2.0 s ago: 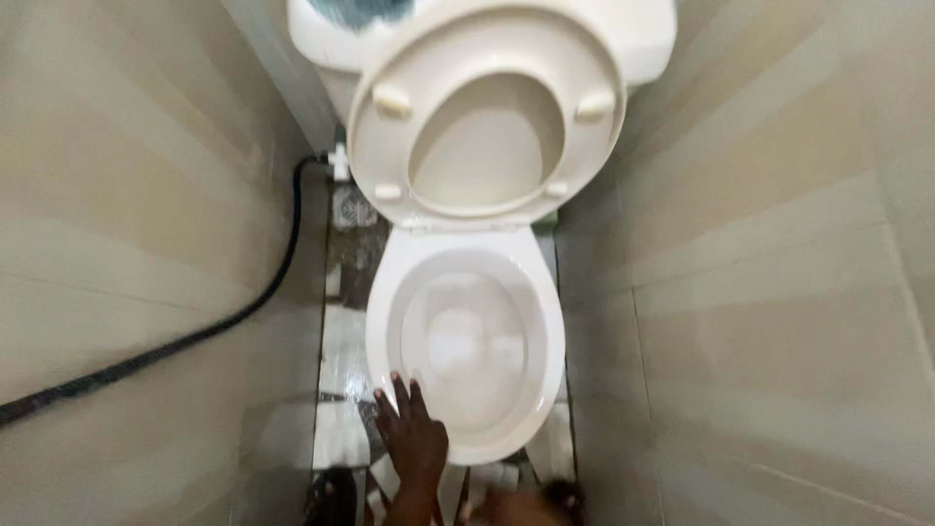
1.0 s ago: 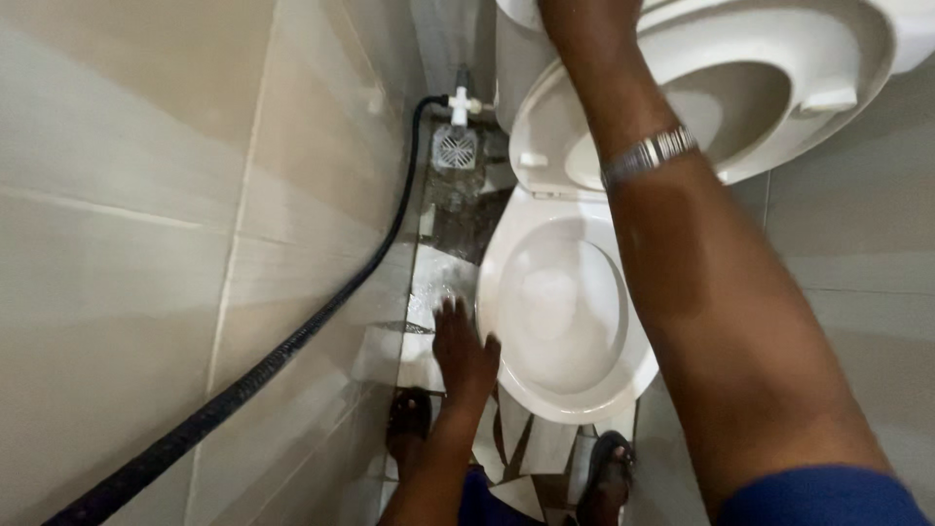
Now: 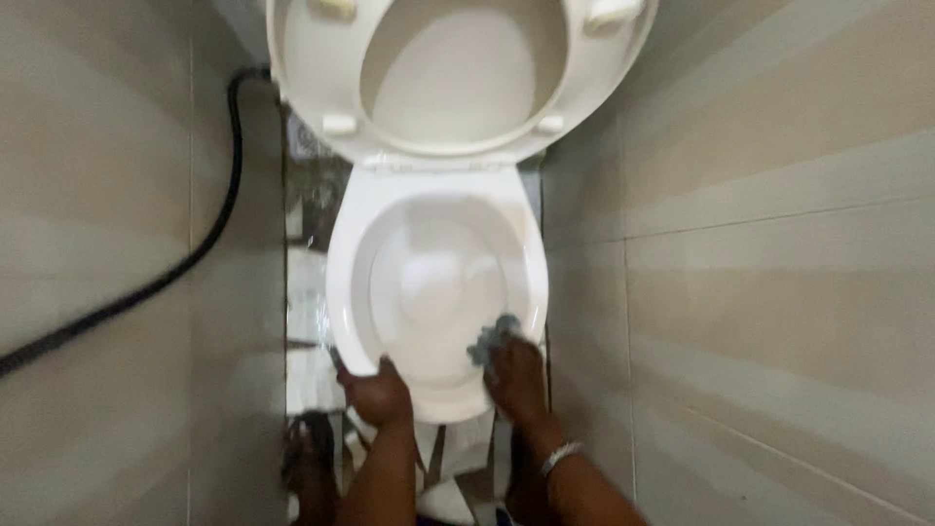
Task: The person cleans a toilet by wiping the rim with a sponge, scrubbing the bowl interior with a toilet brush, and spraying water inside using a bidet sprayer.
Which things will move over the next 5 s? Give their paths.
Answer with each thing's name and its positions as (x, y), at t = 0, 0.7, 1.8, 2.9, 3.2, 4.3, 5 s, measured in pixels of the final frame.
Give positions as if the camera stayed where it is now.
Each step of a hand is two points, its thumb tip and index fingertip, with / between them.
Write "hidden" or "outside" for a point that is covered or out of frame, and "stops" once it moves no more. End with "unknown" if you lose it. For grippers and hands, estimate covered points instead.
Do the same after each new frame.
blue-grey mesh sponge: (494, 339) (498, 295) (517, 222) (374, 327) (380, 361) (343, 193) (335, 190)
left hand: (384, 359)/(338, 364) (383, 333)/(361, 348) (362, 323)/(313, 311) (347, 302)/(311, 296) (325, 301)/(339, 312) (248, 317)/(288, 316) (275, 297)/(302, 293)
right hand: (481, 368)/(482, 353) (482, 301)/(490, 283) (500, 259)/(489, 217) (368, 347)/(382, 323) (388, 390)/(366, 354) (302, 236)/(300, 193) (343, 187)/(361, 134)

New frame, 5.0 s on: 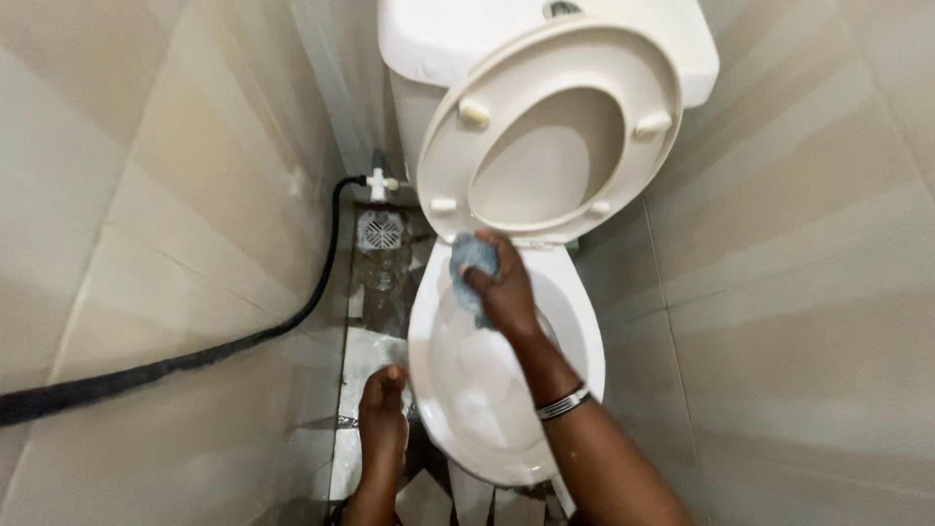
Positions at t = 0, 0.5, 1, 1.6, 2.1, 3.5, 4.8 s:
blue-grey mesh sponge: (472, 270) outside (630, 4) (630, 4) (630, 4) hidden hidden
toilet brush with green-tipped handle: hidden hidden (620, 193) (581, 244) (763, 292) (518, 414) (493, 410)
left hand: (395, 365)/(404, 369) (462, 230)/(451, 222) (597, 380)/(585, 334) (586, 396)/(592, 363) (482, 442)/(460, 394) (458, 408)/(438, 415) (420, 372)/(442, 379)
right hand: (469, 272)/(482, 235) outside (629, 230)/(644, 208) (587, 239)/(587, 242) (821, 365)/(805, 358) (551, 461)/(555, 456) (504, 453)/(496, 439)

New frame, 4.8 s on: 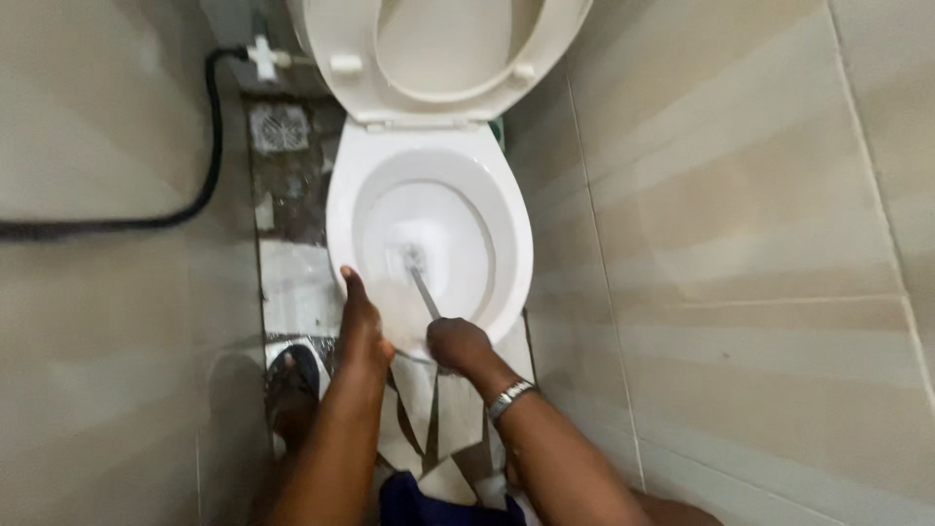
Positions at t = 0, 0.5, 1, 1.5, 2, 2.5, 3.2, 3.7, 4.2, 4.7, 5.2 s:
toilet brush with green-tipped handle: (428, 298) (465, 302) (431, 287) (419, 287) (410, 286) (415, 277) (475, 295) (431, 312) (427, 295) (446, 241) (448, 270)
left hand: (341, 265)/(371, 274) (342, 259)/(373, 271) (335, 259)/(363, 272) (329, 262)/(357, 276) (331, 262)/(361, 265) (333, 259)/(354, 269) (331, 259)/(362, 261) (338, 260)/(359, 271) (341, 258)/(356, 273) (346, 260)/(349, 285) (355, 264)/(343, 290)
right hand: (444, 338)/(435, 327) (521, 332)/(519, 331) (463, 338)/(470, 336) (423, 317)/(432, 321) (409, 329)/(406, 334) (406, 308)/(401, 319) (528, 326)/(522, 323) (441, 366)/(444, 358) (440, 351)/(445, 340) (450, 255)/(462, 254) (461, 261)/(468, 282)

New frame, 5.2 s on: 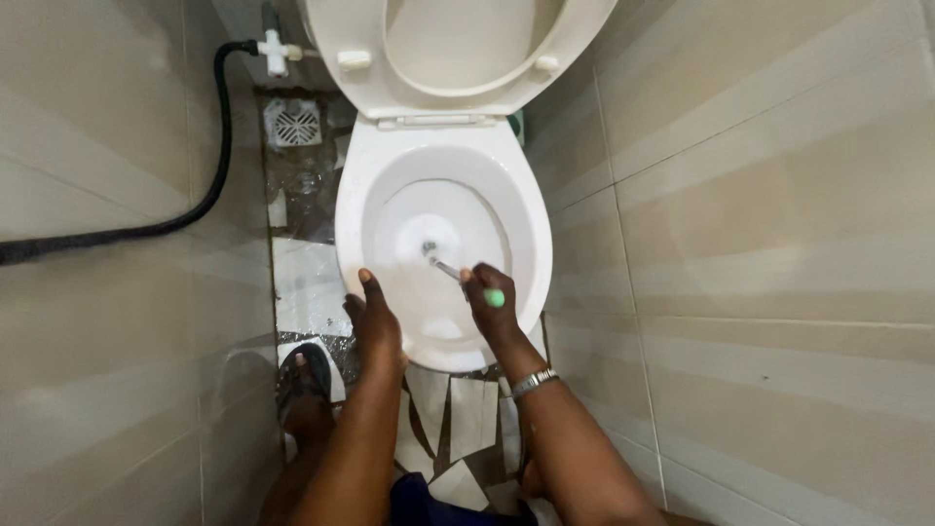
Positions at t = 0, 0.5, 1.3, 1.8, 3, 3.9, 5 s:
toilet brush with green-tipped handle: (456, 275) (445, 270) (471, 247) (479, 226) (491, 317) (534, 251) (502, 211)
left hand: (359, 269)/(347, 294) (375, 264)/(353, 280) (365, 258)/(357, 271) (355, 263)/(348, 273) (349, 262)/(345, 295) stops
right hand: (469, 265)/(476, 286) (437, 285)/(447, 286) (480, 242)/(488, 243) (480, 216)/(491, 224) (539, 312)/(528, 330) (576, 255)/(577, 275) (497, 153)/(507, 175)

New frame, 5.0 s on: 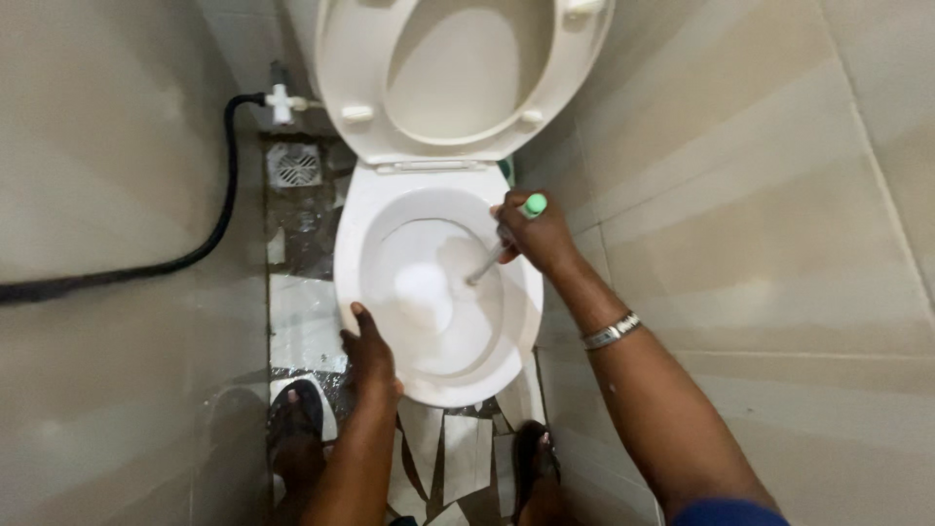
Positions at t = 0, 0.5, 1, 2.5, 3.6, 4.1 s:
toilet brush with green-tipped handle: (495, 256) (467, 220) (437, 235) (487, 357) (527, 369) (492, 332)
left hand: (355, 304)/(343, 332) (357, 311)/(344, 338) (347, 311)/(351, 331) (364, 323)/(328, 330) (395, 355)/(368, 369) (397, 328)/(349, 359)
right hand: (490, 203)/(499, 223) (486, 197)/(485, 211) (427, 202)/(437, 219) (554, 353)/(532, 374) (514, 371)/(543, 381) (491, 323)/(507, 340)

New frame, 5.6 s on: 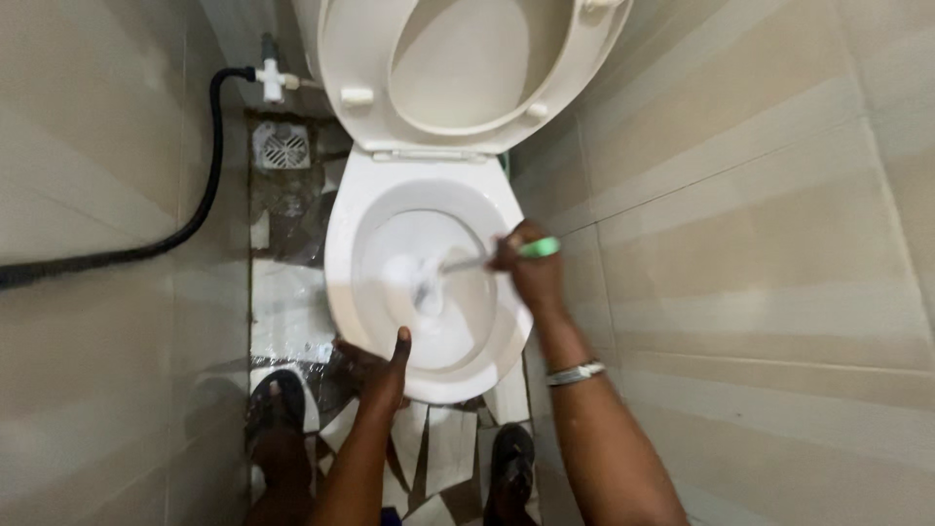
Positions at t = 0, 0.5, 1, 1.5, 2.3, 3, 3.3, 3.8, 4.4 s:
toilet brush with green-tipped handle: (481, 262) (470, 252) (449, 246) (435, 266) (443, 316) (510, 364) (476, 323) (468, 322) (523, 291)
left hand: (410, 325)/(335, 339) (405, 337)/(329, 353) (406, 330)/(333, 344) (403, 317)/(334, 334) (383, 323)/(324, 340) (390, 317)/(324, 329) stops
right hand: (498, 237)/(507, 247) (498, 231)/(493, 237) (481, 213)/(466, 223) (440, 241)/(435, 262) (448, 312)/(448, 335) (510, 365)/(525, 386) (494, 312)/(502, 333) (491, 310)/(493, 326) (545, 280)/(542, 295)

